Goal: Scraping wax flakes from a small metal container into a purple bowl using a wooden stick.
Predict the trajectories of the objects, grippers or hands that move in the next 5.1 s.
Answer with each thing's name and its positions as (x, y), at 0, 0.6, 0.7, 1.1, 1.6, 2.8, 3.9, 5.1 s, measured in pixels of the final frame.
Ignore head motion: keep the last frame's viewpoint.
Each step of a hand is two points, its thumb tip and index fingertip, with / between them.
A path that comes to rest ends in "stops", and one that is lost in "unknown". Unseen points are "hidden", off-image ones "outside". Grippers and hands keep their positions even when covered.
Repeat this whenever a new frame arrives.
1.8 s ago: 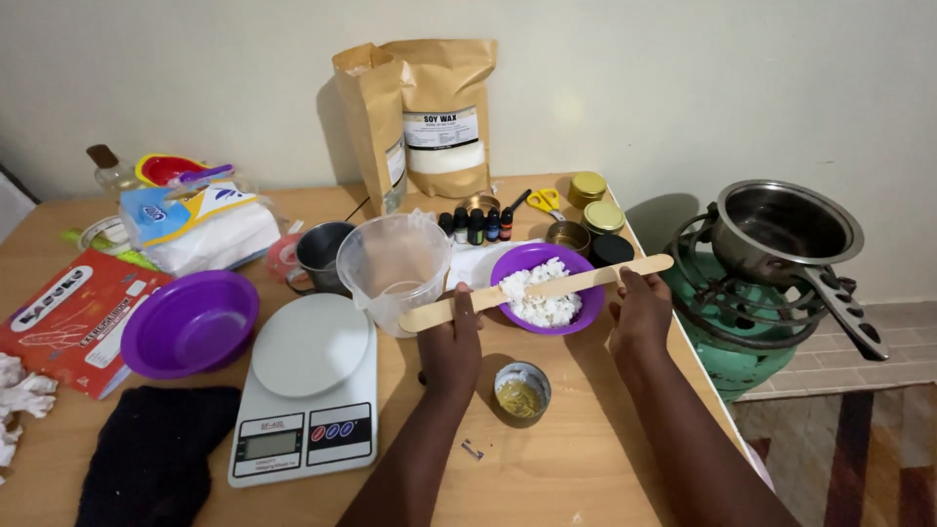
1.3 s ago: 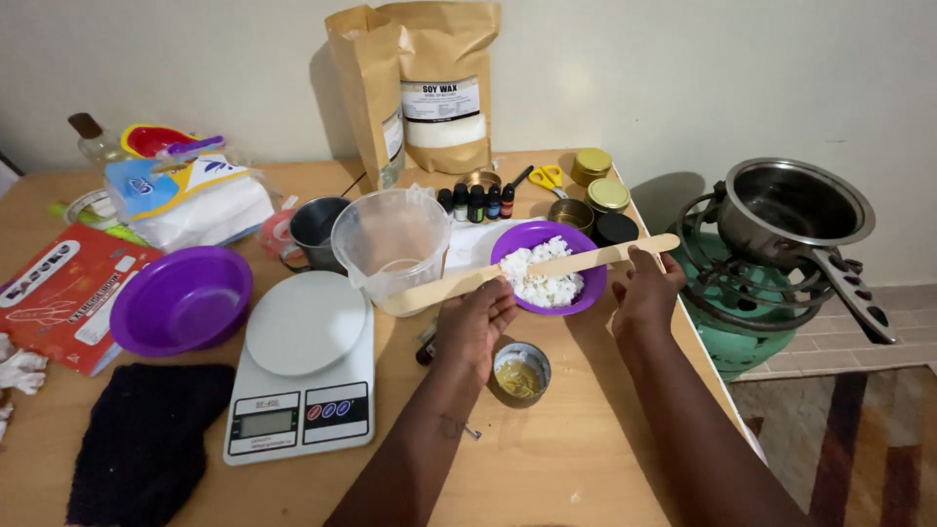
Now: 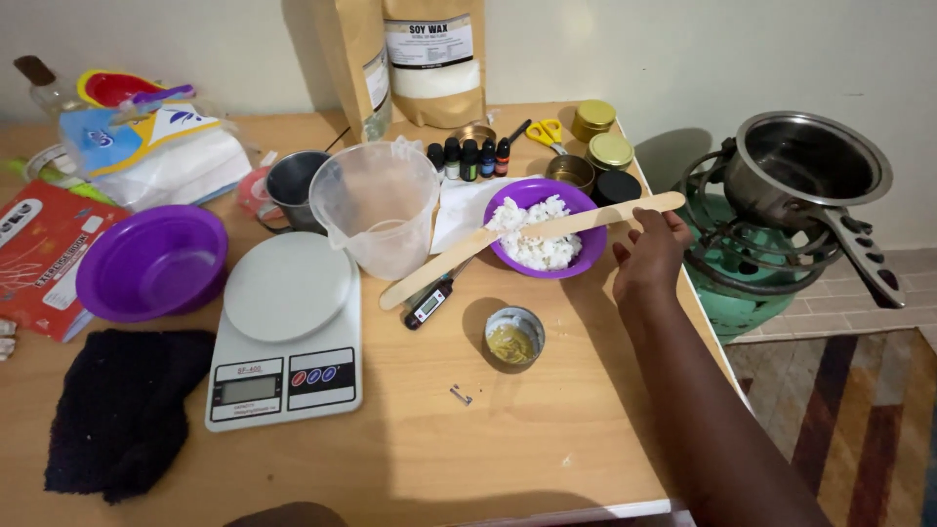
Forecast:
flat wooden stick: (439, 266) (439, 266) (439, 266) (448, 263) (458, 265) (478, 262) stops
flat wooden stick: (603, 217) (603, 218) (604, 221) (605, 219) (643, 205) (578, 291) (564, 282) (545, 278)
right hand: (635, 211)/(666, 215) (631, 214)/(633, 217) (629, 212)/(631, 219) (621, 201)/(624, 213) (657, 185)/(639, 193) (560, 276)/(555, 245) (555, 276)/(549, 244) (534, 293)/(526, 251)

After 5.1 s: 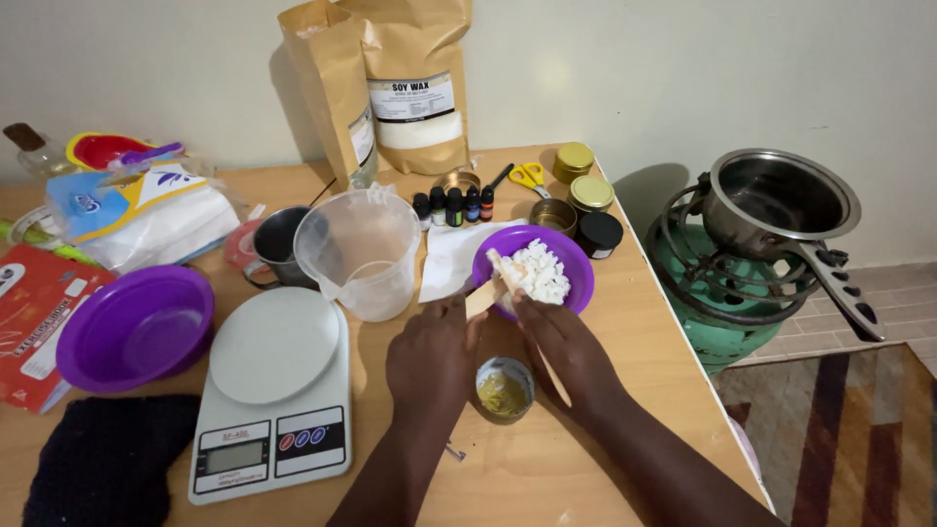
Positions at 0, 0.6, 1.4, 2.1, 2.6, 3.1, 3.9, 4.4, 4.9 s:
flat wooden stick: (468, 307) (461, 316) (465, 315) (473, 315) (464, 315) (472, 310) (451, 301) (459, 307) (449, 291)
flat wooden stick: (530, 325) (570, 306) (524, 349) (544, 314) (559, 319) (526, 335) (570, 309) (514, 348) (564, 304)
left hand: (483, 317)/(456, 302) (461, 309)/(477, 316) (474, 314)/(481, 334) (480, 316)/(479, 344) (472, 316)/(473, 342) (480, 316)/(481, 339) (459, 310)/(439, 316) (472, 317)/(455, 304) (454, 305)/(439, 286)
right hand: (520, 340)/(510, 300) (557, 299)/(553, 272) (513, 348)/(498, 323) (538, 320)/(525, 288) (548, 315)/(537, 295) (517, 341)/(503, 313) (561, 304)/(553, 276) (505, 359)/(493, 331) (556, 307)/(541, 287)

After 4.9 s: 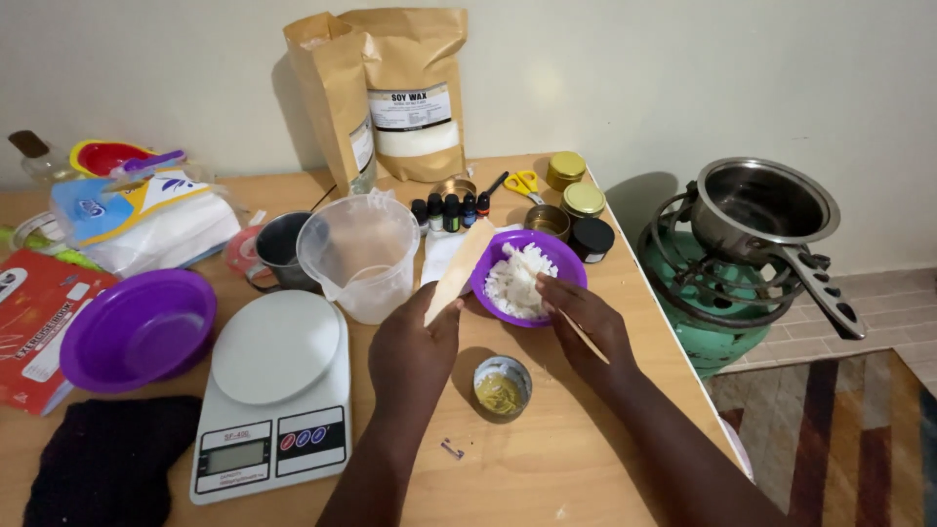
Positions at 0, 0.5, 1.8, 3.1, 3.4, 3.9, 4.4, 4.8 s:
flat wooden stick: (447, 293) (475, 296) (497, 301) (472, 298) (476, 296) (501, 308) (497, 304) (493, 302)
flat wooden stick: (558, 305) (573, 310) (574, 306) (598, 285) (580, 306) (572, 314) (590, 319) (593, 318)
left hand: (452, 306)/(437, 289) (483, 309)/(461, 283) (491, 314)/(490, 306) (465, 307)/(465, 296) (470, 310)/(470, 298) (498, 333)/(493, 324) (494, 328)/(488, 320) (487, 328)/(480, 321)
right hand: (550, 308)/(536, 288) (562, 301)/(560, 289) (574, 296)/(559, 281) (592, 279)/(588, 274) (571, 299)/(572, 290) (569, 314)/(579, 317) (584, 320)/(597, 319) (589, 319)/(604, 319)

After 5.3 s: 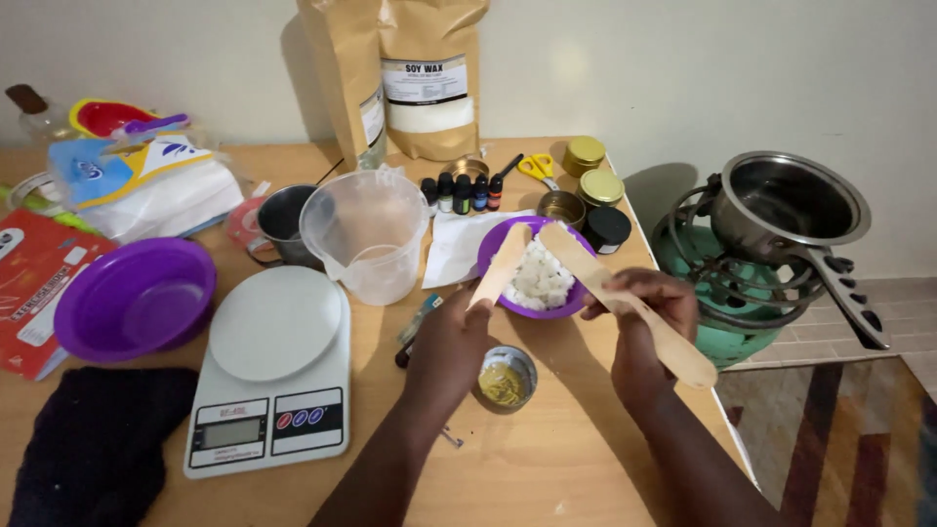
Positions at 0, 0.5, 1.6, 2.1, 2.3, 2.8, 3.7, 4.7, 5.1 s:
flat wooden stick: (488, 293) (476, 301) (474, 290) (505, 284) (530, 293) (515, 290) (536, 297) (507, 302) (507, 300)
flat wooden stick: (621, 300) (580, 303) (593, 279) (605, 297) (605, 297) (621, 306) (640, 299) (639, 290) (599, 288)
left hand: (494, 294)/(494, 292) (488, 294)/(498, 312) (477, 282)/(489, 298) (504, 302)/(498, 270) (520, 314)/(521, 293) (509, 303)/(513, 293) (516, 309)/(523, 340) (496, 296)/(509, 307) (495, 297)/(510, 319)
right hand: (617, 302)/(640, 295) (578, 319)/(560, 304) (585, 281)/(580, 265) (590, 290)/(589, 291) (595, 299)/(594, 302) (610, 314)/(614, 322) (631, 309)/(636, 312) (634, 302)/(644, 290) (600, 304)/(578, 300)

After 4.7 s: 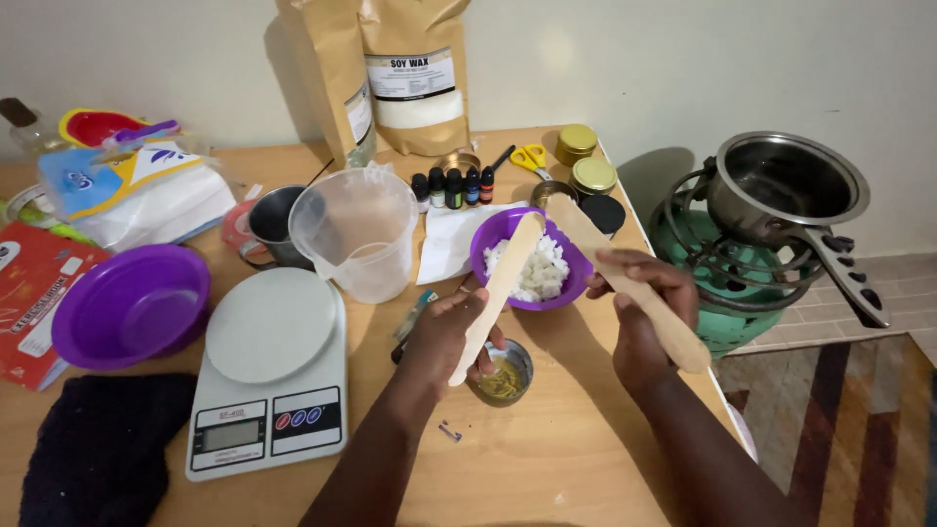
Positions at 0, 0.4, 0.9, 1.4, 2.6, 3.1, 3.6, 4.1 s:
flat wooden stick: (496, 297) (496, 295) (482, 294) (477, 295) (462, 274) (489, 283) (469, 272) (449, 257)
flat wooden stick: (625, 280) (585, 279) (602, 279) (563, 311) (586, 293) (575, 294) (583, 283) (592, 266)
left hand: (484, 291)/(498, 301) (484, 292)/(500, 314) (472, 284)/(487, 302) (477, 305)/(474, 310) (444, 281)/(460, 313) (469, 286)/(477, 319) (450, 282)/(463, 317) (439, 271)/(457, 304)
right hand: (619, 292)/(630, 279) (586, 295)/(564, 292) (608, 288)/(587, 291) (564, 323)/(542, 330) (575, 306)/(560, 304) (566, 294)/(553, 291) (581, 288)/(560, 287) (596, 253)/(591, 260)

